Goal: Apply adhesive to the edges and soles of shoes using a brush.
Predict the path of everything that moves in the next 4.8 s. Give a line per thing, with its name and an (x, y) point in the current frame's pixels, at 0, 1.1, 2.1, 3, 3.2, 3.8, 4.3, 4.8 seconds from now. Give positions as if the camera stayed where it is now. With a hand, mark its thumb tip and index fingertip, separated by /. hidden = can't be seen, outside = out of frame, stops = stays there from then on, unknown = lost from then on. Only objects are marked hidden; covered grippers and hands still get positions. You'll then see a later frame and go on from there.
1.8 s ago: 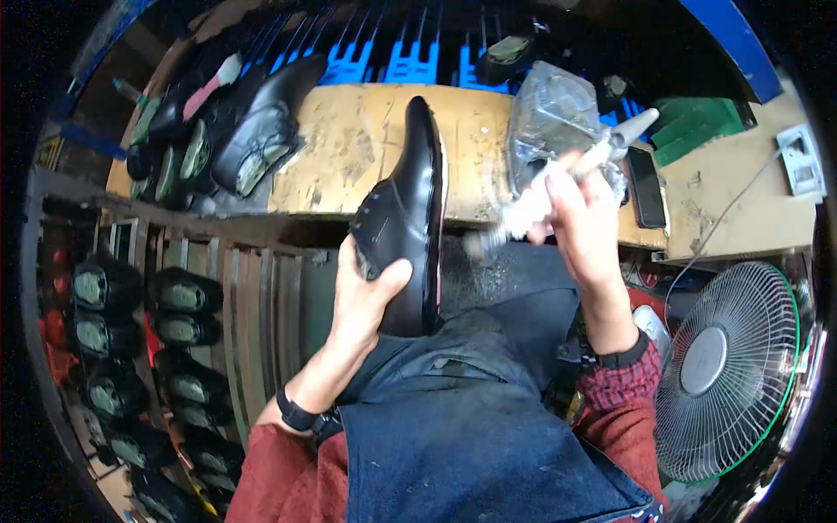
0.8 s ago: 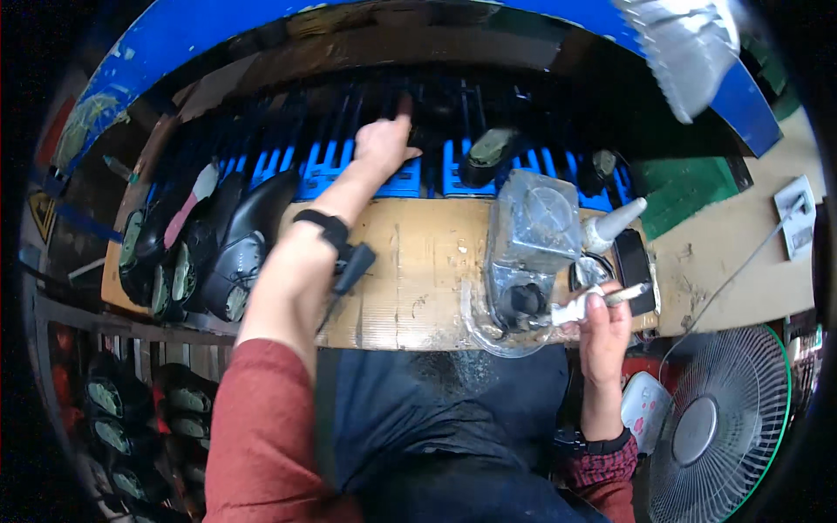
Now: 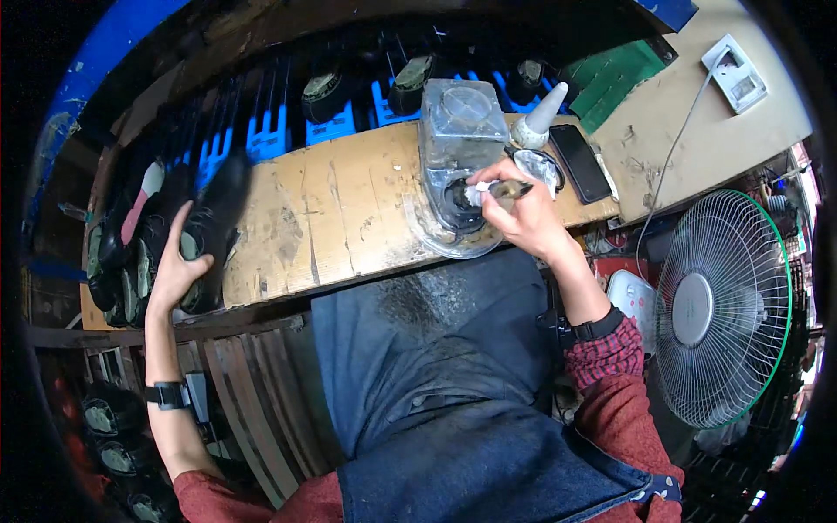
glue brush with white-wrapped handle: (494, 191) (441, 212) (388, 249) (487, 422) (491, 364) (447, 291) (433, 242) (432, 297)
black leather shoe: (212, 233) (354, 339) (355, 342) (345, 318) (338, 307) (365, 311) (350, 318) (353, 319)
left hand: (204, 261)/(193, 202) (348, 330)/(323, 328) (345, 348)/(324, 323) (336, 294)/(316, 251) (355, 329)/(316, 252) (380, 377)/(356, 288) (367, 390)/(374, 319) (336, 351)/(364, 300)
right hand: (481, 195)/(481, 180) (447, 195)/(441, 202) (377, 223)/(382, 237) (468, 448)/(481, 402) (464, 374)/(482, 331) (463, 285)/(451, 237) (410, 211)/(424, 205) (415, 311)/(421, 287)

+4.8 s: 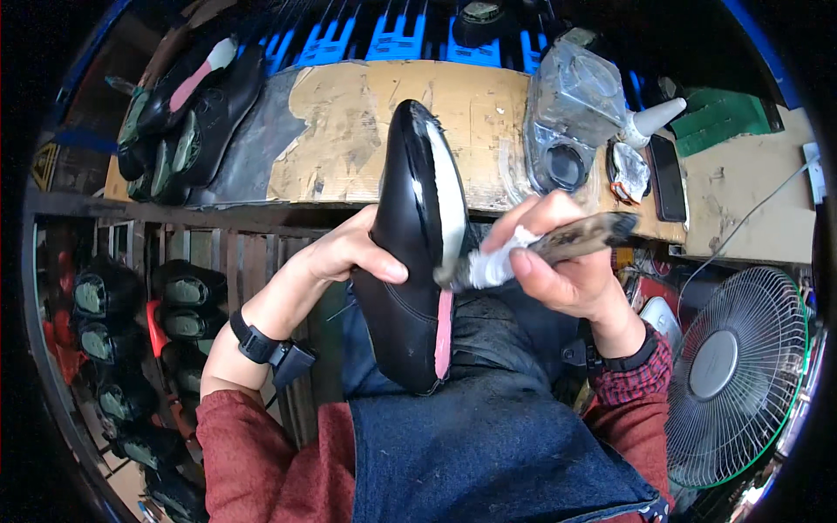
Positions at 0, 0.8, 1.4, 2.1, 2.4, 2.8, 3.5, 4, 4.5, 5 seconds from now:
glue brush with white-wrapped handle: (530, 252) (524, 202) (494, 205) (466, 242) (382, 299) (460, 262) (502, 231) (545, 167) (550, 98) (515, 215)
black leather shoe: (418, 248) (435, 227) (434, 228) (420, 299) (392, 318) (350, 279) (389, 233) (427, 225) (423, 226) (397, 187)
left hand: (391, 277)/(434, 232) (397, 245)/(437, 239) (395, 234)/(442, 231) (380, 227)/(415, 219) (399, 244)/(453, 238) (351, 219)/(400, 218) (380, 218)/(421, 218) (399, 220)/(427, 214) (412, 283)/(384, 228) (386, 225)/(358, 186)
right hand: (506, 261)/(521, 237) (528, 185)/(526, 189) (476, 199)/(492, 201) (449, 290)/(471, 259) (455, 329)/(472, 276) (495, 293)/(503, 258) (490, 224)/(500, 216) (540, 134)/(544, 152) (545, 80)/(536, 83) (510, 203)/(512, 201)

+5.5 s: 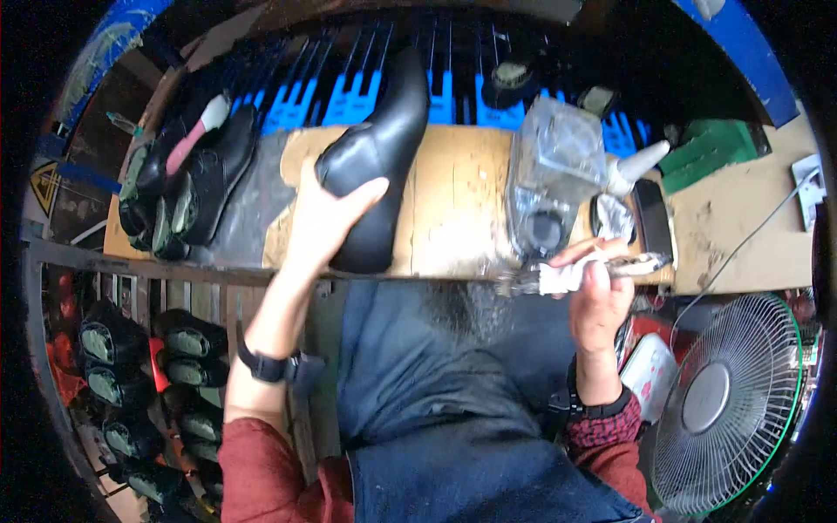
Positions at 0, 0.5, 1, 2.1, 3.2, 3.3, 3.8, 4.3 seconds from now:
glue brush with white-wrapped handle: (582, 275) (611, 242) (588, 238) (584, 233) (461, 189) (460, 186) (503, 318) (535, 480)
black leather shoe: (375, 163) (417, 47) (441, 79) stops
black leather shoe: (216, 177) (216, 177) (221, 161) (328, 176) (401, 333) (400, 334) (408, 343) (411, 327)
left hand: (379, 184)/(340, 152) (454, 86)/(430, 61) (229, 203)/(194, 199) (322, 224)/(323, 116) (380, 322)/(380, 325) (381, 322)/(381, 325) (389, 316)/(394, 315) (397, 309)/(399, 268)
right hand: (590, 266)/(587, 260) (626, 232)/(623, 235) (601, 228)/(597, 228) (574, 233)/(580, 224) (458, 174)/(460, 188) (458, 169)/(459, 182) (496, 295)/(494, 305) (507, 488)/(531, 467)

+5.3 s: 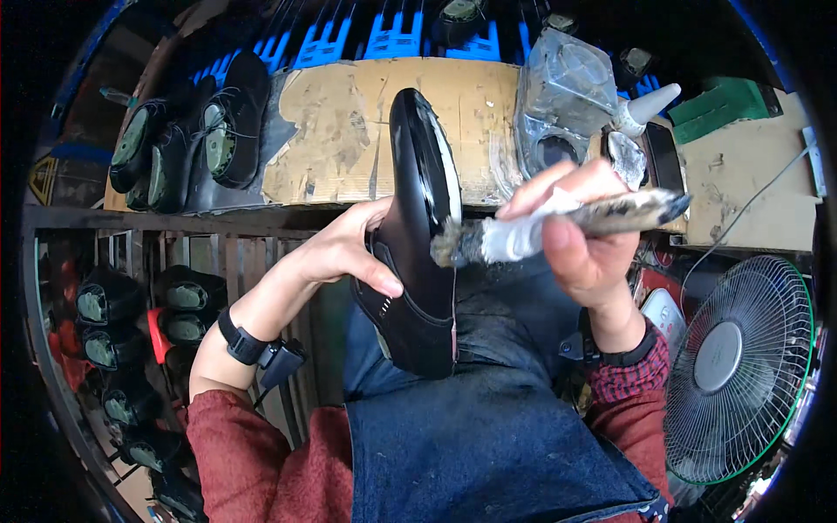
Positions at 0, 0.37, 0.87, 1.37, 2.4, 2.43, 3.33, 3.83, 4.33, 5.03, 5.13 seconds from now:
glue brush with white-wrapped handle: (556, 226) (618, 156) (526, 214) (492, 174) (409, 276) (409, 286) (510, 158) (499, 201) (621, 169) (613, 171) (607, 167)
black leather shoe: (418, 235) (412, 231) (425, 227) (425, 224) (390, 308) (386, 306) (414, 246) (415, 235) (382, 85) (427, 3) (427, 3)
left hand: (392, 293)/(427, 224) (333, 239)/(418, 229) (406, 264)/(398, 238) (405, 264)/(398, 237) (336, 241)/(370, 227) (327, 238)/(366, 228) (340, 233)/(400, 225) (391, 219)/(428, 213) (388, 138)/(320, 79) (308, 43)/(270, 18) (261, 109)/(222, 100)
right hand: (534, 229)/(548, 204) (603, 149)/(607, 155) (535, 186)/(532, 188) (480, 155)/(490, 164) (438, 349)/(452, 276) (441, 357)/(446, 280) (493, 210)/(486, 165) (494, 174)/(496, 169) (631, 153)/(625, 151) (620, 162)/(619, 157) (607, 165)/(608, 157)

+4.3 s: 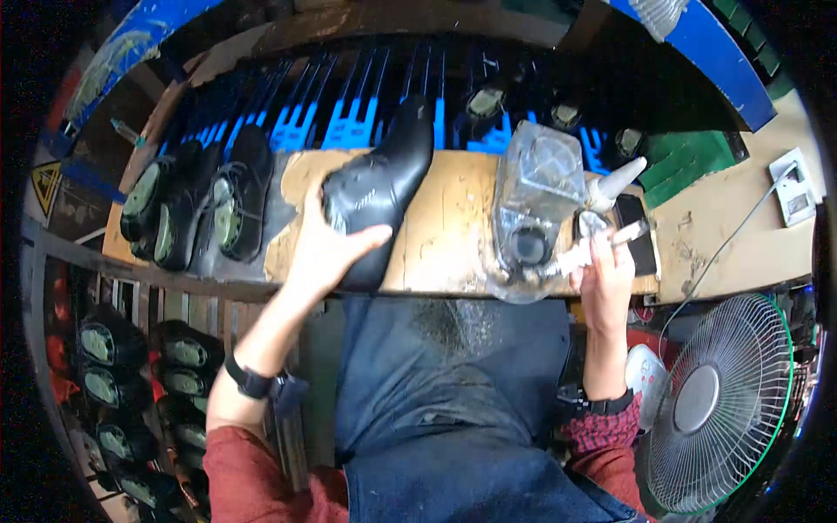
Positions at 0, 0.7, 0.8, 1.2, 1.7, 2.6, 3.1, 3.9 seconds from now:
glue brush with white-wrapped handle: (586, 252) (581, 253) (576, 249) (560, 251) (577, 259) (450, 211) (479, 314) (546, 411)
black leather shoe: (377, 190) (417, 103) stops
black leather shoe: (241, 194) (241, 194) (246, 196) (263, 226) (344, 295) (389, 341) (393, 348) (403, 318)
left hand: (380, 233)/(321, 172) (309, 126)/(277, 96) (265, 186)/(228, 169) (267, 252)/(249, 182) (354, 273)/(304, 221) (370, 341)/(370, 307) (372, 328)/(377, 310) (385, 345)/(387, 264)
right hand: (595, 237)/(590, 235) (587, 244)/(586, 239) (575, 247)/(576, 240) (550, 252)/(553, 241) (571, 255)/(578, 252) (446, 192)/(447, 206) (474, 293)/(476, 305) (503, 415)/(525, 407)

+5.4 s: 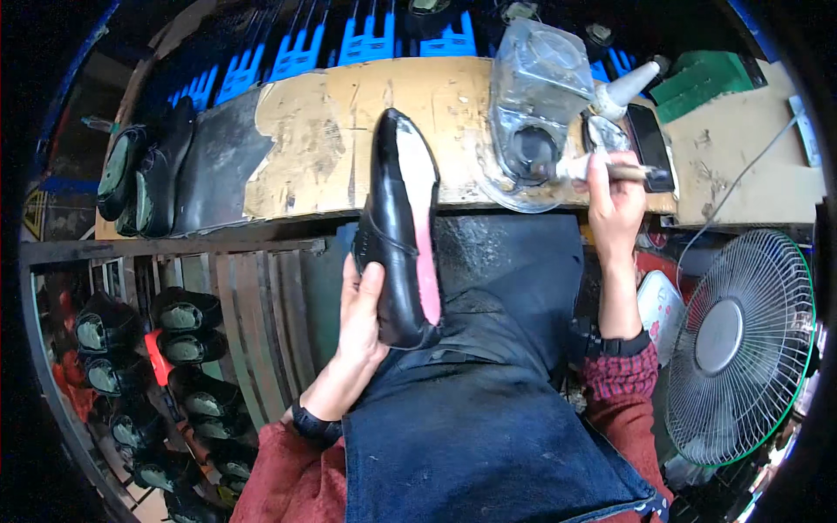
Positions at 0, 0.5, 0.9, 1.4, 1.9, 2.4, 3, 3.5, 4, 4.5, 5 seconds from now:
glue brush with white-wrapped handle: (595, 170) (443, 103) (472, 218) (462, 236) (334, 356) (415, 217) (467, 269) (423, 246) (420, 306) (471, 272) (542, 117)
black leather shoe: (402, 233) (402, 234) (401, 235) (399, 246) (343, 330) (325, 277) (350, 281) (380, 248) (378, 323) (338, 276) (349, 213)
left hand: (363, 262)/(378, 237) (378, 267)/(371, 238) (372, 260)/(377, 241) (355, 250)/(404, 228) (314, 252)/(372, 240) (296, 235)/(373, 237) (317, 250)/(376, 240) (341, 239)/(377, 229) (401, 316)/(365, 244) (314, 246)/(379, 244) (307, 234)/(395, 237)
right hand: (592, 151)/(587, 154) (430, 77)/(442, 94) (457, 211)/(467, 220) (434, 267)/(453, 255) (420, 340)/(426, 270) (437, 235)/(433, 185) (478, 293)/(473, 245) (424, 278)/(426, 203) (442, 379)/(451, 325) (454, 280)/(460, 250) (599, 92)/(585, 91)

